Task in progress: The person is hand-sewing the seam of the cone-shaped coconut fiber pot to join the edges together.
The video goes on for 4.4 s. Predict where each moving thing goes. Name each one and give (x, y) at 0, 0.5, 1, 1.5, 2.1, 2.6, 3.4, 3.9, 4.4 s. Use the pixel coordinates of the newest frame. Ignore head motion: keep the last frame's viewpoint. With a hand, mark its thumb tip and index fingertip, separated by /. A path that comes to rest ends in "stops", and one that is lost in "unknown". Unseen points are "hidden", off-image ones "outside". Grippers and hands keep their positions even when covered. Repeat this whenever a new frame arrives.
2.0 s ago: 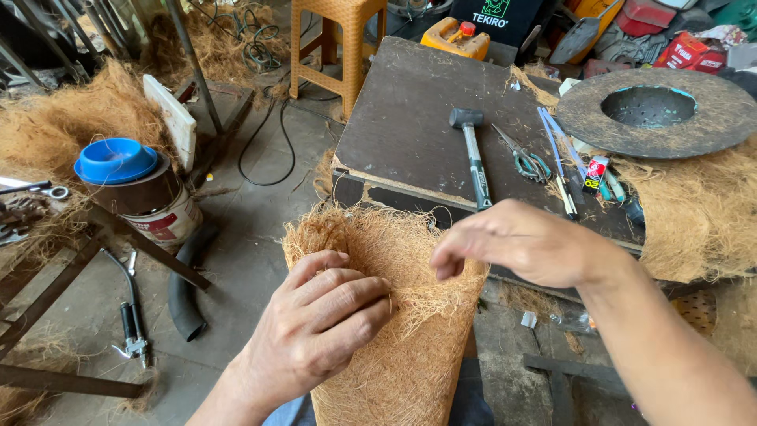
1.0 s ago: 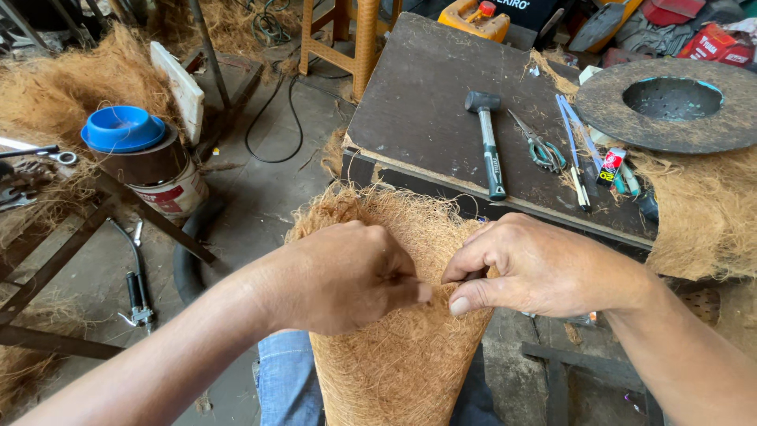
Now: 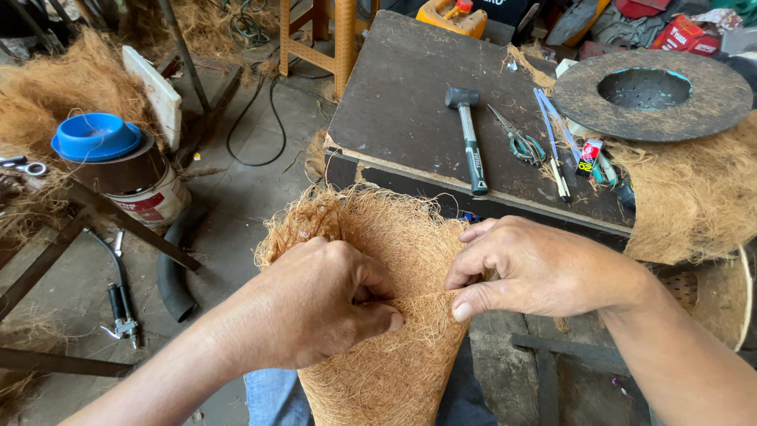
cone-shaped coconut fiber pot: (381, 308) (372, 313) (370, 316) (368, 318) (371, 320) (370, 324) (378, 322) (379, 320) (385, 319)
left hand: (392, 321)/(351, 321) (401, 322)/(370, 327) (353, 315)/(365, 317) (346, 320)/(357, 299) (351, 330)/(347, 329) (398, 296)/(375, 317) (400, 326)/(371, 335) (394, 320)/(366, 332) (390, 318)/(357, 338)
right hand: (448, 315)/(460, 313) (408, 327)/(438, 321) (412, 322)/(428, 313) (414, 316)/(428, 312) (394, 325)/(429, 325) (392, 324)/(439, 317) (445, 319)/(465, 324) (445, 315)/(451, 317) (440, 318)/(452, 315)

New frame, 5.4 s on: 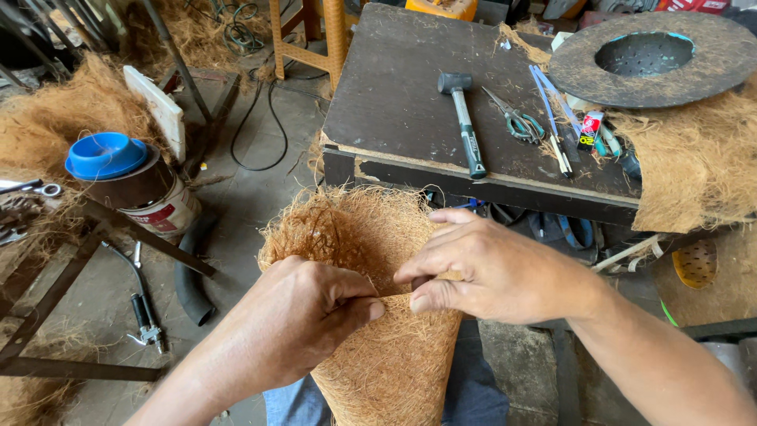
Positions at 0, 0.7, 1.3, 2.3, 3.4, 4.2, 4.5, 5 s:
cone-shaped coconut fiber pot: (376, 308) (363, 314) (353, 319) (355, 322) (353, 326) (344, 319) (332, 325) (330, 325)
left hand: (381, 305)/(340, 327) (325, 319)/(332, 310) (318, 335)/(323, 337) (370, 329)/(329, 343) (306, 339)/(311, 321) (311, 329)/(314, 335) (315, 321)/(318, 327) (287, 363)/(312, 337)
right hand: (411, 309)/(394, 285) (419, 303)/(411, 290) (382, 314)/(412, 316) (423, 297)/(414, 298) (392, 331)/(407, 332) (419, 278)/(417, 267) (396, 261)/(379, 251) (377, 306)/(383, 297)

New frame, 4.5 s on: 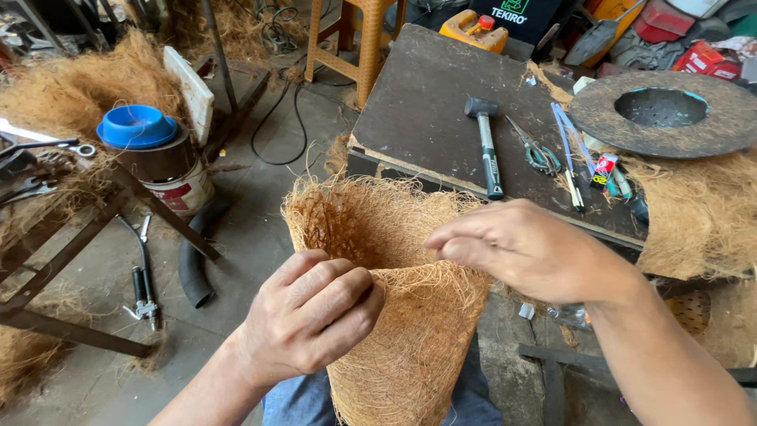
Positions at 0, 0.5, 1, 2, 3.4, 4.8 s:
cone-shaped coconut fiber pot: (393, 298) (385, 300) (394, 303) (395, 310) (413, 311) (426, 315)
left hand: (379, 291)/(377, 298) (357, 322)/(374, 306) (398, 307)/(344, 314) (390, 308)/(367, 321) (385, 287)/(388, 285) (399, 322)/(426, 309)
right hand: (446, 252)/(423, 244) (425, 291)/(427, 285) (434, 295)/(431, 287) (434, 298)/(434, 291) (450, 306)/(450, 305) (416, 313)/(452, 324)

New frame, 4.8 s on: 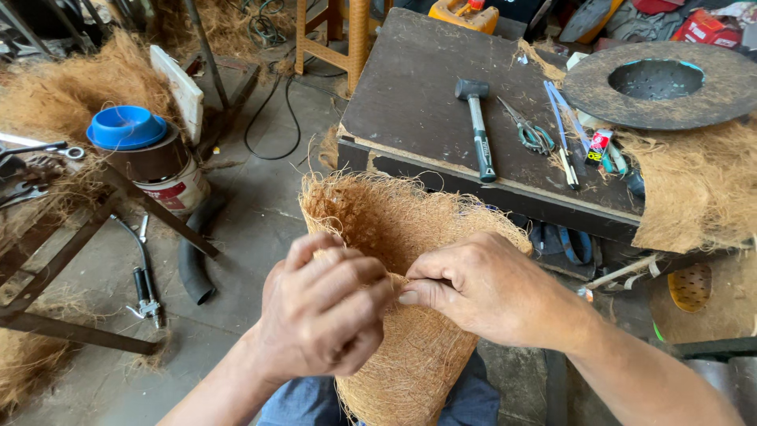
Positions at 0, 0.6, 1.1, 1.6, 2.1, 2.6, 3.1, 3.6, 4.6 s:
cone-shaped coconut fiber pot: (402, 296) (403, 293) (403, 295) (402, 300) (395, 296) (381, 291) (387, 283) (381, 283) (371, 261)
left hand: (371, 303)/(398, 289) (390, 279)/(379, 292) (424, 299)/(387, 310) (438, 290)/(375, 305) (423, 282)/(393, 287) (397, 270)/(360, 282) (391, 265)/(361, 276) (393, 261)/(358, 273) (386, 241)/(379, 250)
right hand: (396, 295)/(433, 304) (474, 299)/(453, 290) (462, 302)/(438, 284) (463, 302)/(455, 288) (462, 246)/(438, 246) (444, 278)/(438, 266) (482, 282)/(454, 264) (425, 265)/(408, 251) (392, 249)/(393, 248)

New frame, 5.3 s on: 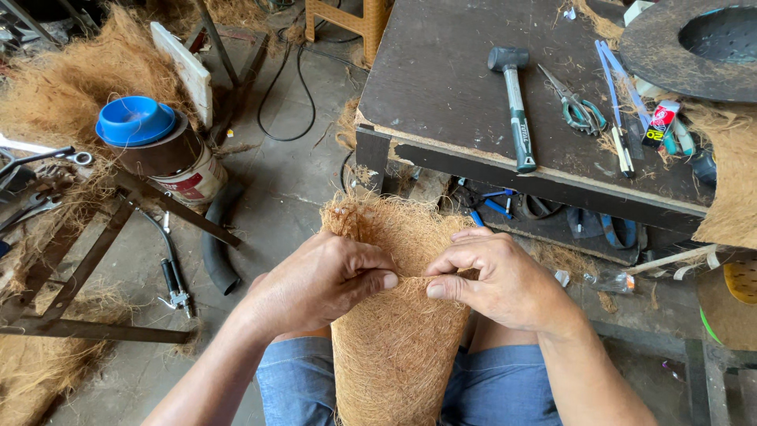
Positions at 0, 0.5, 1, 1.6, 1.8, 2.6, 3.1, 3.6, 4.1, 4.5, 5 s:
cone-shaped coconut fiber pot: (395, 308) (392, 311) (391, 310) (386, 312) (385, 313) (387, 311) (390, 313) (408, 303) (407, 294) (410, 302) (415, 305)
left hand: (390, 279)/(395, 282) (386, 274)/(389, 285) (390, 281)/(397, 279) (393, 289)/(400, 283) (392, 272)/(398, 275) (384, 288)/(392, 286) (381, 288)/(390, 284) (394, 287)/(383, 295) (383, 274)/(374, 284) (402, 267)/(393, 273) (384, 289)/(398, 252)
right hand: (427, 286)/(426, 283) (410, 282)/(416, 290) (406, 276)/(401, 271) (402, 281)/(410, 290) (406, 282)/(410, 289) (397, 288)/(397, 286) (451, 250)/(434, 251) (441, 277)/(427, 263) (505, 199)/(489, 182) (429, 270)/(405, 233) (463, 287)/(439, 263)

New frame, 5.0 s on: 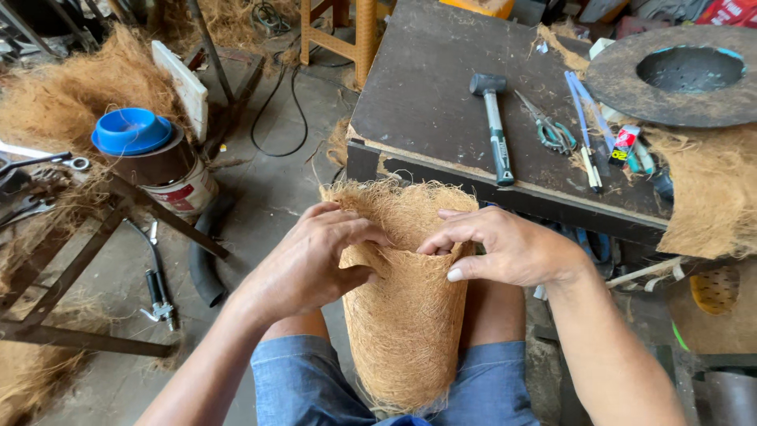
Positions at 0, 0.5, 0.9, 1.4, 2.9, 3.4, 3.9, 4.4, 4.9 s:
cone-shaped coconut fiber pot: (402, 293) (418, 290) (413, 288) (408, 284) (396, 297) (405, 294) (412, 294) (422, 293) (421, 291)
left hand: (374, 277)/(387, 243) (446, 252)/(453, 259) (454, 255)/(447, 264) (429, 256)/(439, 257) (431, 255)/(421, 254) (437, 259)/(440, 255) (424, 247)/(437, 237) (449, 250)/(439, 239) (424, 257)/(435, 258)
right hand: (447, 277)/(425, 256) (523, 279)/(499, 253) (473, 257)/(458, 251) (464, 260)/(465, 250) (483, 267)/(467, 256) (488, 253)/(468, 255) (469, 267)/(481, 223) (499, 248)/(490, 240) (498, 265)/(493, 255)

